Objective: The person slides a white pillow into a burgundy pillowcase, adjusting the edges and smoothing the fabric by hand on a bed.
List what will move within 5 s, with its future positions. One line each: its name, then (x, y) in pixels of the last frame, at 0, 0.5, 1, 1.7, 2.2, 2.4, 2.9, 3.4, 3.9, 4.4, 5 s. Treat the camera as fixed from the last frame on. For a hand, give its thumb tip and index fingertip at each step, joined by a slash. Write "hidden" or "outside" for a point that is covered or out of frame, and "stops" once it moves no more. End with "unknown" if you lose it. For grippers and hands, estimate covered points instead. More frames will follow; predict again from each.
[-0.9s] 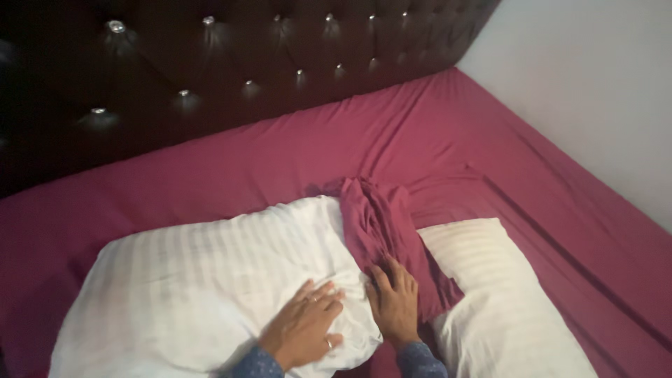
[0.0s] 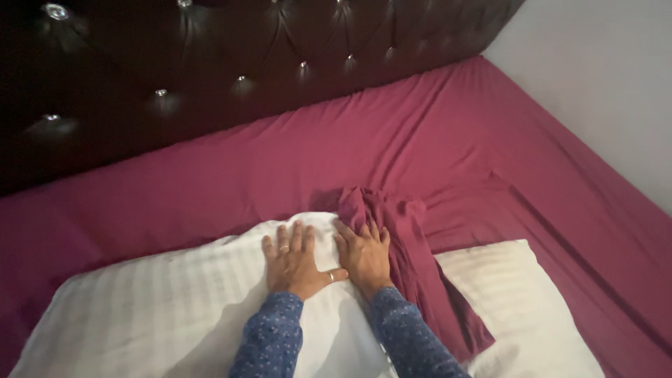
white striped pillow: (215, 325) (219, 325) (227, 335) (217, 342) (209, 348) (209, 352) (205, 347) (211, 344) (212, 362) (211, 350) (213, 329)
burgundy pillowcase: (412, 262) (417, 257) (423, 256) (429, 261) (423, 269) (425, 279) (421, 272) (420, 263) (424, 279) (424, 279) (412, 270)
left hand: (347, 276)/(310, 226) (331, 233)/(302, 226) (336, 239)/(316, 239) (367, 300)/(335, 244) outside/(371, 300) outside/(377, 329) (368, 371)/(365, 342) outside (289, 364)/(267, 315) (174, 313)/(97, 305) (317, 285)/(277, 243)
right hand: (338, 237)/(338, 221) (350, 216)/(347, 209) (380, 217)/(376, 213) (375, 251)/(386, 229) (378, 298)/(387, 264) (382, 323)/(393, 290) (414, 336)/(405, 299) (434, 330)/(416, 299) (362, 330)/(366, 295) (330, 275)/(331, 246) (349, 230)/(358, 214)

